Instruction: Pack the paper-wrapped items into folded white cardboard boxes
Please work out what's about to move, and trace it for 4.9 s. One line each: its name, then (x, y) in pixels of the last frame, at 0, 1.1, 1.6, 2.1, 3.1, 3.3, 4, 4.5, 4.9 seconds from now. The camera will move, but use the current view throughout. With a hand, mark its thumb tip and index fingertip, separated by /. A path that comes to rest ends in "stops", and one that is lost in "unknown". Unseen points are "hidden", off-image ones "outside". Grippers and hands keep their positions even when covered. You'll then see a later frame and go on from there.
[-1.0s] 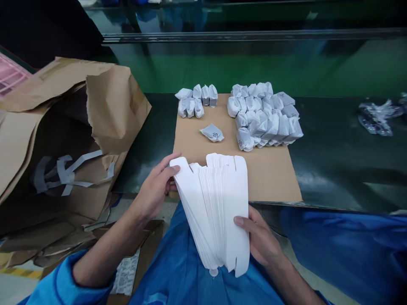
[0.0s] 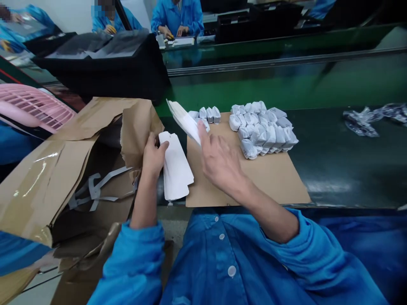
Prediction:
stack of flat white box blanks: (189, 125) (177, 160) (165, 151) (154, 143) (168, 142) stops
white cardboard box: hidden hidden hidden hidden (215, 171) (220, 179) (243, 186) (214, 167) (223, 190)
left hand: (170, 143)/(162, 134) (182, 200)/(159, 179) (164, 182)/(142, 172) (162, 183)/(146, 170) (192, 178)/(169, 153) (204, 170)/(199, 166) (212, 180)/(217, 179) (229, 174)/(204, 152) (230, 189)/(224, 172)
right hand: (209, 150)/(199, 122) (178, 157)/(181, 153) unknown

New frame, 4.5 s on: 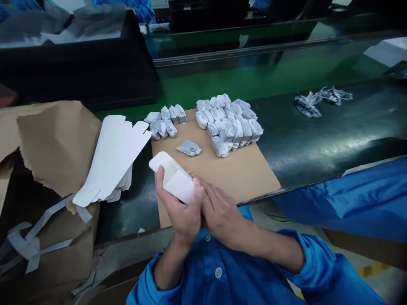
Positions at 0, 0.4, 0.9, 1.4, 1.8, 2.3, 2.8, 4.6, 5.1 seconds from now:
white cardboard box: (178, 181) (192, 208) (194, 211) (193, 217) (179, 186) (180, 193) (173, 199) hidden (293, 152)
white cardboard box: hidden hidden hidden hidden hidden hidden hidden (109, 154) (199, 189)
left hand: (196, 187)/(163, 165) (201, 201)/(192, 184) (204, 200)/(176, 172) (203, 204)/(190, 175) (171, 178)/(146, 166) (192, 194)/(195, 178) (193, 191)/(202, 179) (118, 168)/(116, 156) (176, 195)/(143, 167)
right hand: (200, 202)/(198, 173) (201, 186)/(195, 183) (190, 185)/(190, 184) (197, 198)/(187, 198) (200, 200)/(188, 184) (213, 191)/(214, 194) (187, 150)/(192, 144) unknown

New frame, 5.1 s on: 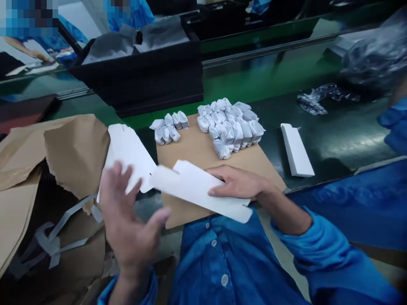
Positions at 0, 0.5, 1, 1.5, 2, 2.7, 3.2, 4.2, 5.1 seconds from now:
white cardboard box: (200, 190) (212, 193) (205, 161) (193, 203) (194, 207) (196, 215) (192, 182) (184, 202) (175, 208)
paper-wrapped item: (221, 149) (221, 149) (221, 149) (221, 149) (221, 149) (221, 149) (221, 149) (218, 147) (220, 187)
left hand: (178, 194)/(147, 169) (185, 200)/(189, 189) (185, 202)/(156, 170) (201, 194)/(192, 180) (206, 196)/(176, 168) (206, 197)/(193, 173) (177, 174)/(161, 166) (207, 203)/(215, 197) (208, 203)/(200, 184)
right hand: (200, 189)/(196, 185) (214, 205)/(203, 179) (213, 183)/(216, 162) (206, 176)/(200, 174) (194, 182)/(191, 179) (199, 193)/(190, 186) (215, 202)/(207, 181) (223, 154)/(218, 151) (222, 195)/(219, 182)

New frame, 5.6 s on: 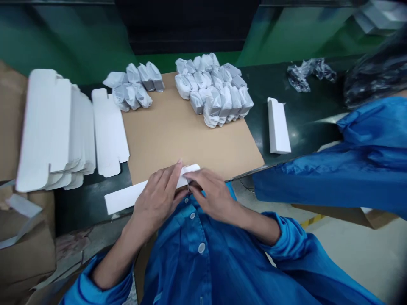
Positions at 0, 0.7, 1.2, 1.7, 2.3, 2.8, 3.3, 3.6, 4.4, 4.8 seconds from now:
white cardboard box: (149, 190) (281, 129) (283, 126) stops
white cardboard box: (110, 132) (107, 129) (143, 179) (158, 172) (198, 180) (189, 168) (173, 178) (173, 185) (170, 191) (161, 177)
left hand: (189, 187)/(184, 159) (124, 151)/(121, 147) (167, 208)/(158, 194) (151, 229)/(87, 221) (158, 187)/(162, 176) (139, 168)/(138, 154) (184, 169)/(157, 141) (185, 180)/(173, 162) (185, 179)/(163, 143) (159, 160)/(133, 146)
right hand: (190, 185)/(181, 177) (258, 103)/(252, 96) (139, 167)/(138, 141) (165, 169)/(153, 155) (196, 191)/(181, 168) (205, 163)/(198, 150) (178, 186)/(170, 150) (196, 127)/(188, 141) (171, 175)/(167, 170) (170, 189)/(166, 153)

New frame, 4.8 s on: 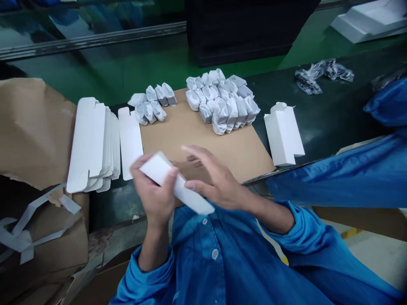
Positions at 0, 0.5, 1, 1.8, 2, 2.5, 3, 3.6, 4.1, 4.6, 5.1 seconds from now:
white cardboard box: (175, 182) (171, 185) (165, 183) (167, 182) (166, 185) (166, 186) (166, 187) (166, 187) (276, 149) (278, 128) (285, 125)
white cardboard box: (130, 141) (130, 141) (130, 141) (130, 141) (130, 141) (130, 141) (130, 141) (130, 141) (130, 141) (130, 141) (136, 162)
paper-wrapped item: (160, 112) (160, 112) (176, 116) (183, 143) (200, 152) (211, 157) (208, 177) hidden hidden hidden hidden
paper-wrapped item: (150, 113) (150, 113) (162, 118) (180, 116) stops
left hand: (173, 167)/(152, 155) (190, 188)/(197, 170) (181, 186)/(203, 177) (202, 184)/(198, 182) (199, 184)/(198, 183) (195, 182)/(188, 165) (194, 184)/(188, 167) (192, 183)/(188, 165) (219, 192)/(221, 176) (185, 180)/(185, 169) (161, 199)/(148, 181)
right hand: (183, 193)/(179, 161) (192, 162)/(189, 153) (183, 122)/(175, 118) (189, 149)/(179, 135) (194, 150)/(192, 144) (211, 150)/(211, 142) (214, 176)/(207, 165) (193, 185)/(187, 165) (282, 124)/(265, 114) (274, 149)/(266, 141) (183, 188)/(173, 175)

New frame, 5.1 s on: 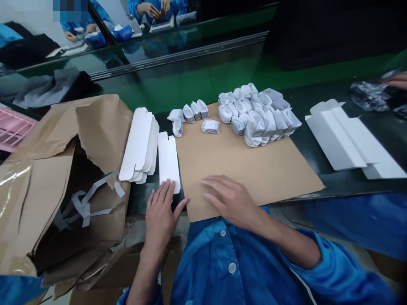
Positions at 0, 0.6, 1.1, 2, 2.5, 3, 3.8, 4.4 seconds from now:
white cardboard box: (169, 163) (170, 199) (207, 200) (203, 170) (218, 199) (219, 204) (206, 181) (191, 191)
left hand: (186, 200)/(177, 181) (184, 256)/(192, 251) (184, 193)/(189, 189) (220, 185)/(188, 157) (224, 193)/(218, 178) (229, 195)/(203, 159) (201, 174)/(187, 154) (206, 190)/(224, 181)
right hand: (209, 193)/(201, 179) (169, 186)/(181, 157) (220, 208)/(210, 175) (219, 197)/(220, 167) (233, 149)/(227, 163) (217, 181)/(213, 177) (227, 193)/(218, 185) (214, 187)/(220, 187)

